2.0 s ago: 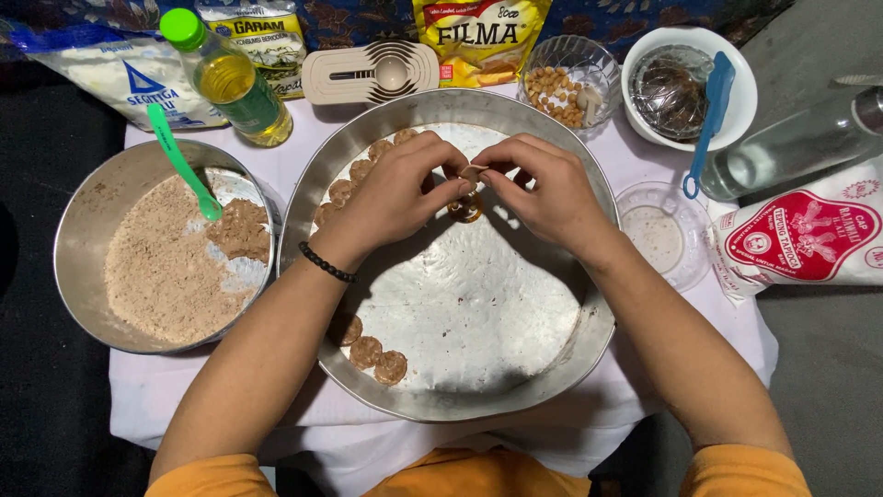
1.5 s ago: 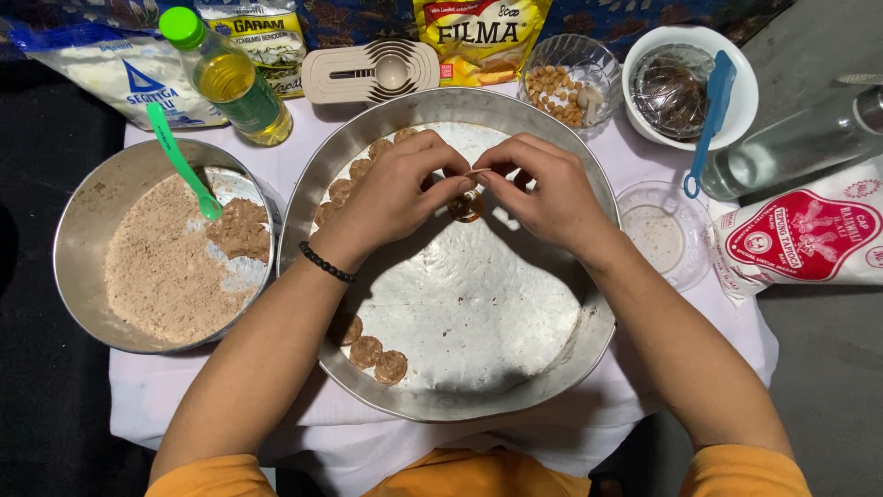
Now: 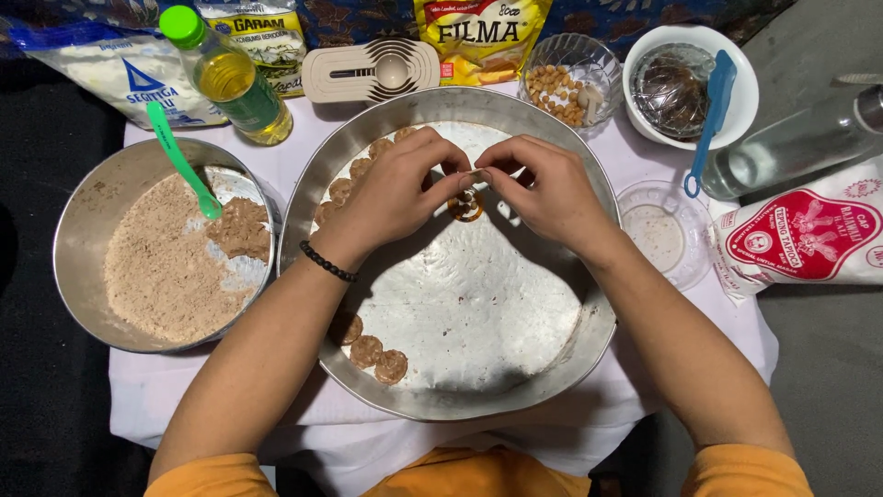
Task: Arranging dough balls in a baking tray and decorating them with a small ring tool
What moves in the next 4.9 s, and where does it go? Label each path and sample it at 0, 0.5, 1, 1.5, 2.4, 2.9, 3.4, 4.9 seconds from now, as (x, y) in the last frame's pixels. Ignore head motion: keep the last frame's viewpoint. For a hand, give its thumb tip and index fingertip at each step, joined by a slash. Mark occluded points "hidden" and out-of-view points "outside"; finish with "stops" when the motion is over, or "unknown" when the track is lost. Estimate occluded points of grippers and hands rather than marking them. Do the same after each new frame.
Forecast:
small flat piece of brown dough: (475, 175) (473, 172) (464, 197) (460, 207) (465, 202) stops
left hand: (469, 179)/(467, 171) (468, 176)/(467, 171) (456, 199)/(450, 198) (447, 199)/(442, 199) (443, 187)/(444, 185) (464, 263)/(469, 196) (470, 285)/(465, 207) (467, 257)/(465, 199)
right hand: (485, 170)/(479, 159) (484, 173)/(479, 159) (477, 197)/(474, 192) (470, 197)/(471, 198) (482, 193)/(473, 189) (496, 229)/(479, 202) (501, 241)/(473, 201) (506, 242)/(474, 192)

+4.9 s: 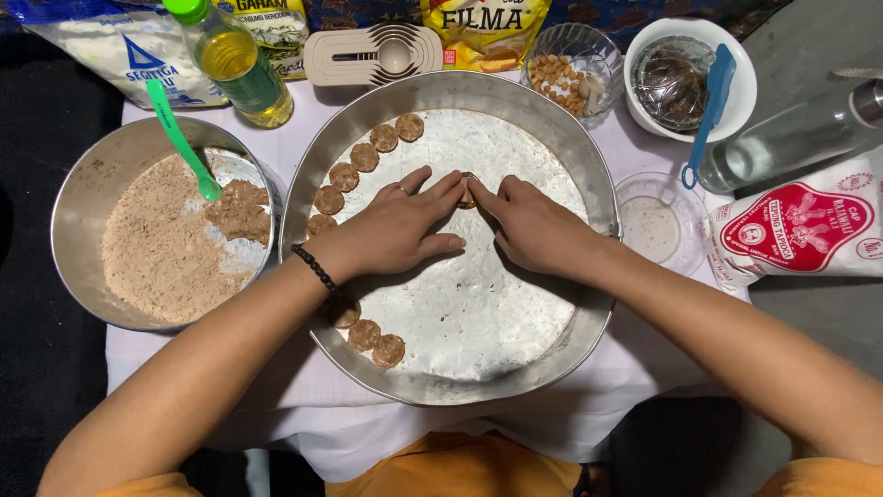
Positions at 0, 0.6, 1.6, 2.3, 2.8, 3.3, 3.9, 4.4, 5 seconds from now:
left hand: (467, 241)/(465, 185) (456, 246)/(461, 190) (466, 225)/(464, 185) (457, 222)/(455, 173) (454, 239)/(459, 183) (468, 261)/(466, 195) (453, 213)/(466, 170) (456, 229)/(459, 177) (477, 258)/(473, 190)
right hand: (505, 229)/(474, 178) (507, 231)/(469, 199) (510, 212)/(474, 172) (506, 207)/(478, 170) (505, 216)/(476, 174) (504, 220)/(469, 183) (500, 218)/(467, 188) (502, 229)/(466, 189) (501, 214)/(477, 199)

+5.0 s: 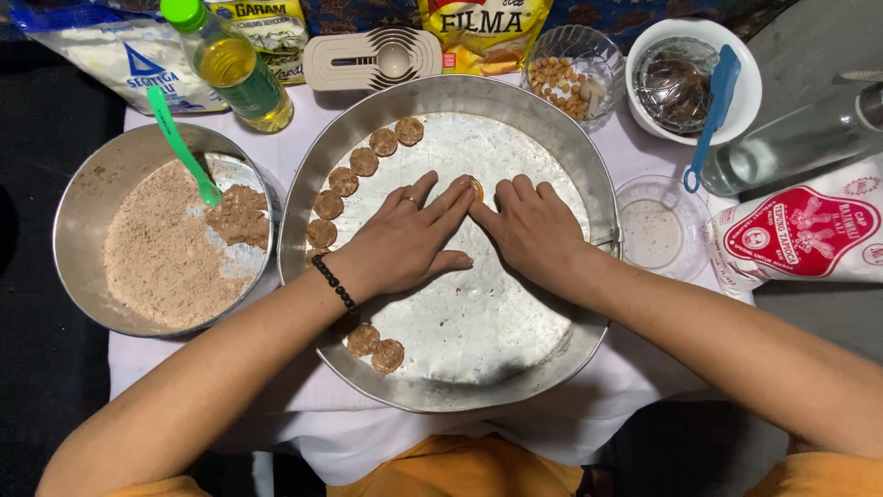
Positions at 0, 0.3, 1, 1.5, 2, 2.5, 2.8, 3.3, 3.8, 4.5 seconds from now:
left hand: (475, 262)/(472, 194) (471, 250)/(471, 187) (466, 260)/(460, 199) (470, 253)/(465, 193) (470, 266)/(464, 200) (445, 193)/(452, 167) (466, 265)/(457, 207) (458, 232)/(459, 187) (468, 265)/(458, 198) (475, 264)/(469, 198)
right hand: (500, 217)/(476, 202) (510, 220)/(470, 202) (505, 220)/(465, 190) (515, 220)/(477, 166) (509, 227)/(467, 192) (504, 204)/(475, 163) (497, 218)/(462, 187) (512, 208)/(473, 171) (502, 221)/(465, 184) (513, 229)/(473, 201)

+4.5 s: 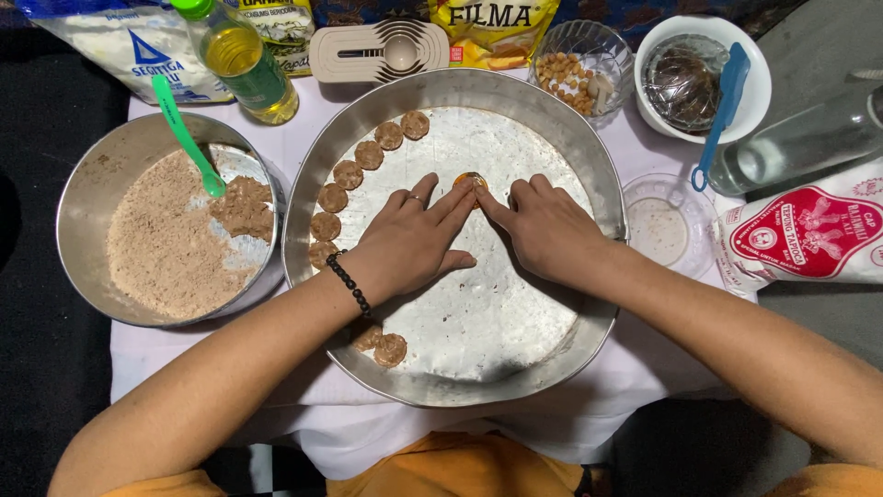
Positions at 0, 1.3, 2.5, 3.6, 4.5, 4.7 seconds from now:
green plastic measuring spoon: (185, 139) (185, 139) (185, 139) (185, 139) (186, 198) (190, 206)
left hand: (478, 261)/(473, 194) (470, 230)/(461, 166) (402, 158)/(401, 165) (78, 147)/(86, 123) (80, 216)/(69, 180) (81, 215)/(72, 182)
right hand: (517, 226)/(478, 197) (510, 206)/(479, 162) (506, 203)/(469, 161) (316, 185)/(268, 154) (186, 168)/(195, 167) (197, 213)/(197, 189)

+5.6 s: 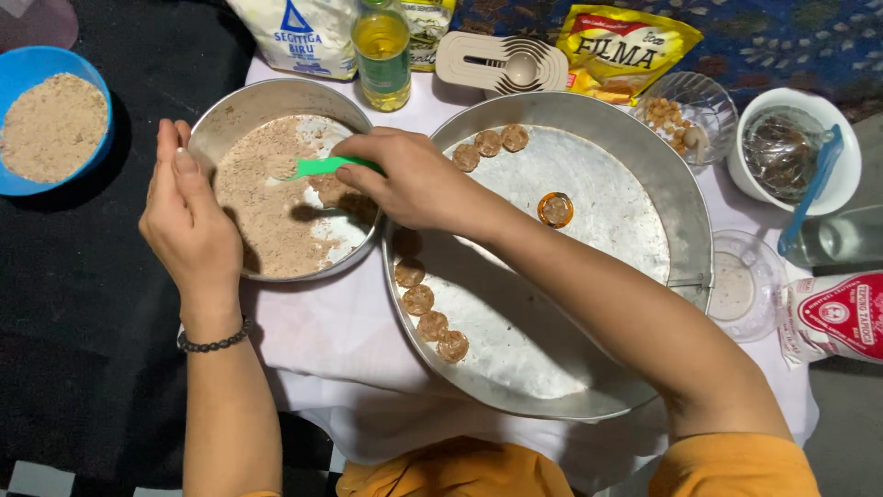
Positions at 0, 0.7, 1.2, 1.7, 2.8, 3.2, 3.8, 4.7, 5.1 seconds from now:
green plastic measuring spoon: (331, 166) (630, 214) (613, 213) (616, 216) (612, 218) (560, 201) (264, 157) (253, 105) (294, 121)
left hand: (181, 162)/(166, 123) (523, 253)/(535, 224) (537, 267)/(551, 221) (538, 269)/(554, 219) (532, 266)/(543, 219) (515, 181)/(530, 158) (234, 81)/(245, 52) (265, 128)/(247, 140) (266, 127)/(247, 112)
right hand: (340, 170)/(334, 157) (635, 220)/(623, 205) (610, 220)/(603, 208) (615, 225)/(612, 209) (612, 226)/(608, 214) (559, 207)/(547, 194) (285, 155)/(294, 152) (607, 186)/(594, 160) (590, 240)/(582, 203)

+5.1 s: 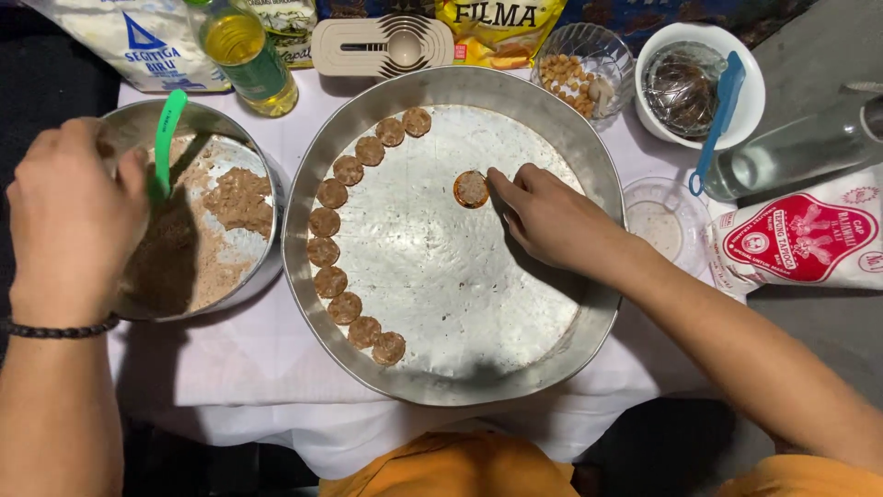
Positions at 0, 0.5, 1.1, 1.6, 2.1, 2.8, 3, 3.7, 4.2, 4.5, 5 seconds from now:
left hand: (128, 156)/(103, 143) (445, 217)/(454, 180) (462, 207)/(462, 172) (459, 207)/(460, 175) (467, 212)/(470, 173) (466, 211)/(466, 177) (465, 212)/(466, 178) (464, 213)/(466, 177) (464, 211)/(465, 176) (467, 225)/(468, 163) (480, 258)/(471, 191)
right hand: (502, 212)/(489, 176) (511, 234)/(480, 183) (505, 233)/(470, 189) (508, 225)/(466, 191) (506, 227)/(470, 189) (505, 226)/(468, 192) (493, 225)/(463, 183) (495, 223)/(463, 183) (504, 221)/(474, 182) (507, 212)/(486, 169) (512, 231)/(483, 194)

